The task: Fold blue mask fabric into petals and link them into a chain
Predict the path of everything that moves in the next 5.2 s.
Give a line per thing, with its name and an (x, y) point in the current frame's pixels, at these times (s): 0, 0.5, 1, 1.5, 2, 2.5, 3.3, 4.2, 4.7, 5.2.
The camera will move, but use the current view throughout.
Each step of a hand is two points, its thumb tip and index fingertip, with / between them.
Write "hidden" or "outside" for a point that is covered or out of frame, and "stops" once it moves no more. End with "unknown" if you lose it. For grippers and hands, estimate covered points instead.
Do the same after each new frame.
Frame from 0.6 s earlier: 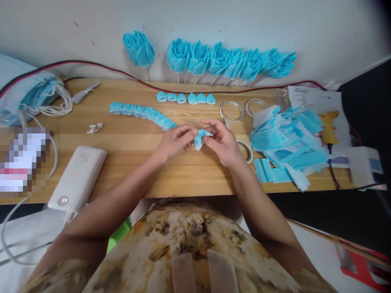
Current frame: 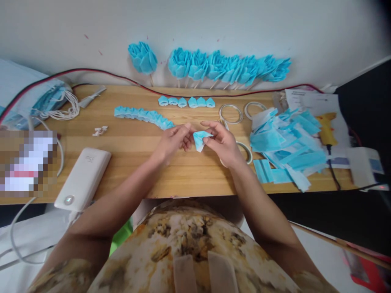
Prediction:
folded blue mask fabric petal: (200, 139) (200, 138) (199, 141) (200, 145) (205, 154) (212, 163) (191, 158) (198, 160) (202, 165) (199, 160)
thin white tape roll: (230, 114) (230, 114) (230, 114) (230, 110) (220, 146) (217, 147) (193, 140) (196, 143) (201, 149) (198, 144)
white-handled scissors: (238, 148) (238, 148) (238, 148) (238, 148) (238, 148) (238, 148) (230, 146) (215, 160) (219, 160) (254, 159)
left hand: (196, 125)/(195, 136) (202, 139)/(197, 140) (202, 141)/(195, 142) (205, 149)/(197, 147) (204, 156)/(195, 154) (202, 160)/(201, 165) (181, 156)/(181, 163) (187, 159)/(187, 166) (190, 163)/(189, 170) (188, 160)/(188, 165)
right hand: (200, 139)/(200, 125) (199, 140)/(198, 127) (237, 132)/(236, 128) (234, 118)/(231, 118) (232, 146)/(230, 148) (230, 150)/(224, 147) (232, 153)/(235, 143) (206, 175)/(211, 147) (215, 167)/(214, 149) (250, 170)/(238, 142)

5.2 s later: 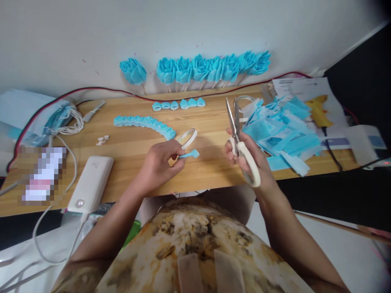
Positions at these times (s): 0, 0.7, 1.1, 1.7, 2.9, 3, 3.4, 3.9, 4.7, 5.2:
folded blue mask fabric petal: (191, 154) (196, 167) (190, 159) (194, 163) (180, 148) (181, 147) (181, 118) (187, 126) stops
thin white tape roll: (187, 139) (196, 150) (188, 142) (192, 146) (189, 135) (191, 134) (213, 121) hidden hidden (213, 123)
white-handled scissors: (239, 146) (231, 138) (224, 158) (218, 157) (214, 160) stops
left hand: (181, 156)/(181, 160) (187, 166)/(187, 171) (180, 159)/(180, 164) (184, 162)/(183, 169) (183, 149)/(171, 148) (185, 148)/(174, 148) (184, 118)/(177, 122) (189, 123)/(185, 127) stops
right hand: (235, 155)/(225, 134) (213, 146)/(221, 131) (214, 165)/(218, 149) (208, 161)/(210, 148) (217, 149)/(214, 145) (213, 140)/(205, 133) (220, 113)/(217, 118) (195, 134)/(187, 130) (191, 135)/(191, 131) (188, 143)/(186, 134)

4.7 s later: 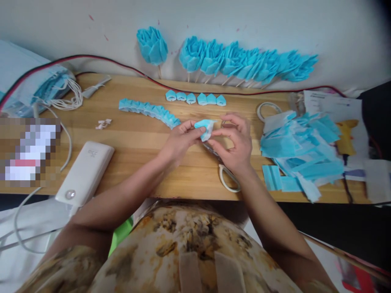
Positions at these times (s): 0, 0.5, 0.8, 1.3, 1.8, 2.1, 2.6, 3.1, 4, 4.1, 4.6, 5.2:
folded blue mask fabric petal: (205, 128) (204, 129) (205, 129) (207, 129) (208, 130) (211, 132) (210, 133) stops
left hand: (209, 126)/(202, 129) (209, 127)/(204, 128) (208, 127)/(202, 129) (212, 130)/(204, 132) (213, 133)/(205, 133) (214, 134)/(207, 135) (215, 134)/(207, 136) (216, 136)/(211, 138) (211, 135)/(207, 136) stops
right hand: (208, 139)/(209, 135) (204, 148)/(204, 138) (214, 141)/(205, 136) (210, 138)/(210, 137) (209, 137)/(211, 129) (209, 138)/(214, 138) (212, 136)/(216, 132) (217, 134)/(216, 134) (216, 136)/(211, 137) (216, 136)/(210, 137) (219, 136)/(212, 135) (214, 138)/(214, 136)

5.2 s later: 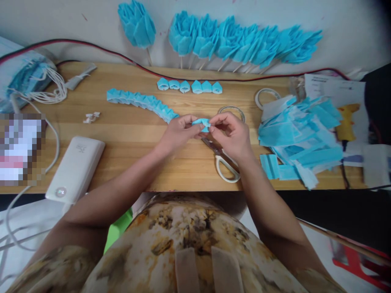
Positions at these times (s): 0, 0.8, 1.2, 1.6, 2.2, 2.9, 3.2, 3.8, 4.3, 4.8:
folded blue mask fabric petal: (203, 125) (204, 124) (204, 125) (200, 119) (204, 123) (207, 133) (207, 132) (207, 130) (207, 131) (213, 129)
small white tape backing strip: hidden hidden hidden hidden hidden hidden hidden (230, 123) (212, 122) (218, 119)
left hand: (207, 125)/(201, 126) (206, 121)/(200, 126) (206, 122)/(200, 127) (201, 114)/(197, 122) (204, 120)/(198, 126) (206, 130)/(205, 133) (206, 128)/(204, 132) (207, 126)/(203, 130) (210, 126)/(205, 131) (218, 120)/(212, 134)
right hand: (209, 127)/(209, 125) (210, 127)/(209, 126) (208, 125)/(209, 122) (222, 128)/(218, 127) (214, 139)/(213, 142) (218, 133)/(210, 133) (221, 133)/(214, 132) (229, 125)/(227, 120) (213, 123)/(212, 117) (220, 120)/(220, 111)

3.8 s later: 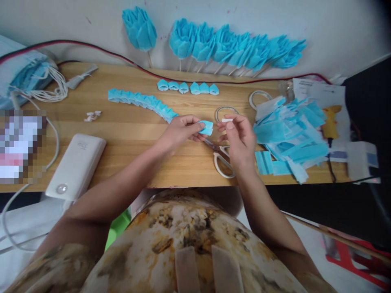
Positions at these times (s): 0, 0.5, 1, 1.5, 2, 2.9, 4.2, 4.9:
small white tape backing strip: (227, 120) (211, 120) (217, 117) (219, 115) (224, 114) (233, 124) (215, 152) (222, 153)
left hand: (206, 124)/(203, 128) (209, 124)/(204, 129) (216, 117)/(211, 131) (210, 107)/(208, 129) (207, 123)/(202, 127) (208, 133)/(206, 135) (210, 127)/(210, 132) (210, 125)/(206, 130)
right hand: (227, 122)/(225, 118) (212, 121)/(211, 116) (219, 118)/(218, 110) (220, 117)/(220, 108) (225, 116)/(222, 109) (232, 126)/(216, 122) (215, 152)/(208, 132) (223, 152)/(210, 138)

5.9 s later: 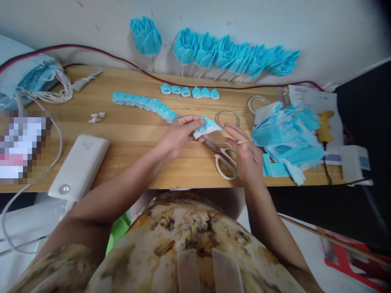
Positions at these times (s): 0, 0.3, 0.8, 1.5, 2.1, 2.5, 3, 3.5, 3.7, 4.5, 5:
small white tape backing strip: (241, 142) (207, 157) (228, 148) (257, 134) (260, 140) (226, 148) (208, 157) (207, 156) (211, 153) (213, 154) (209, 153)
left hand: (209, 120)/(205, 125) (206, 120)/(206, 125) (209, 118)/(206, 127) (209, 124)/(207, 126) (207, 123)/(206, 125) (207, 122)/(206, 124) (209, 124)/(206, 127) (209, 126)/(205, 129) (210, 126)/(206, 128) (210, 129)/(208, 132) (213, 132)/(210, 133)
right hand: (238, 146)/(224, 131) (209, 159)/(202, 140) (205, 154)/(200, 137) (254, 141)/(231, 124) (254, 142)/(235, 123) (232, 149)/(215, 132) (209, 158)/(205, 135) (207, 157)/(209, 127) (212, 153)/(208, 126) (211, 153)/(205, 119) (207, 152)/(202, 116)

